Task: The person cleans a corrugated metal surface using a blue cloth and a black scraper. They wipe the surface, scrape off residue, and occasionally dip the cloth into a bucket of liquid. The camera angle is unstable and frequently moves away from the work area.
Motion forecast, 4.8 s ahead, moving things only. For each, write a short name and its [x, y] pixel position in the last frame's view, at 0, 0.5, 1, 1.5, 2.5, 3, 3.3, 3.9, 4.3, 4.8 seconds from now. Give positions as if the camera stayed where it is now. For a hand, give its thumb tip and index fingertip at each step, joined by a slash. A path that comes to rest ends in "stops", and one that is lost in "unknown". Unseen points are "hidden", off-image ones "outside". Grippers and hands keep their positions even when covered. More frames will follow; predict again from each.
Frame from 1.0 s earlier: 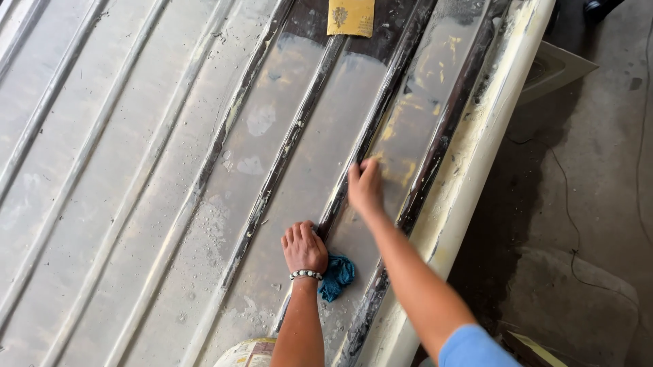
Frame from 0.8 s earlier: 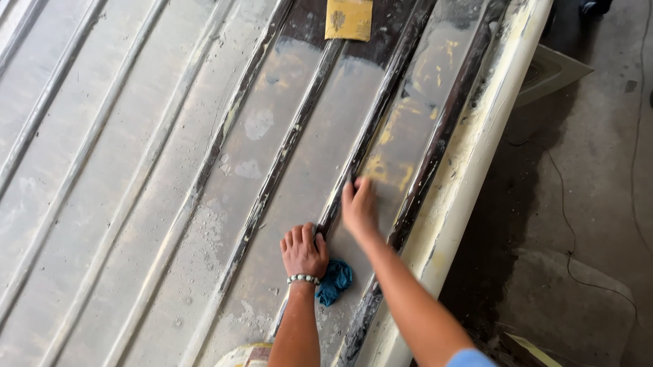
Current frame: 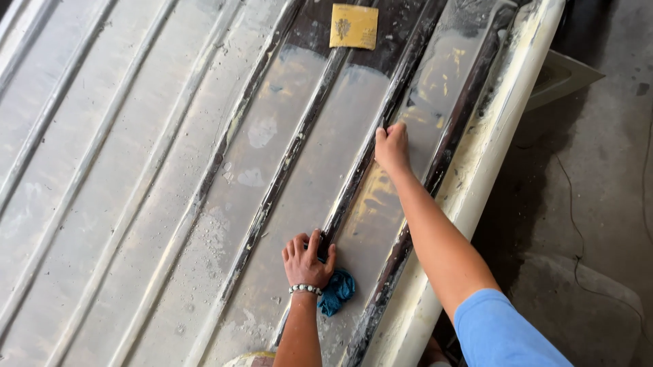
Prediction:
blue cloth: [338, 292] [338, 292] [338, 292] [338, 292] [338, 292] [338, 292] [338, 292] [338, 292] [338, 292] [303, 271]
black scraper: [387, 129] [377, 149] [366, 171] [338, 238] [337, 237] [336, 240] [333, 244] [359, 176] [347, 218] [329, 248]
left hand: [332, 248]/[318, 232] [332, 248]/[318, 231] [322, 244]/[318, 230] [317, 254]/[315, 237] [316, 253]/[315, 237] [314, 253]/[313, 236] [317, 252]/[314, 236] [315, 254]/[315, 240] [316, 256]/[316, 240] [347, 292]/[323, 272]
right hand: [378, 133]/[387, 136] [371, 152]/[380, 155] [360, 171]/[369, 173] [334, 233]/[345, 232] [336, 233]/[346, 232] [329, 234]/[341, 232] [328, 240]/[339, 238] [353, 182]/[365, 184] [338, 216]/[351, 216] [327, 249]/[339, 242]

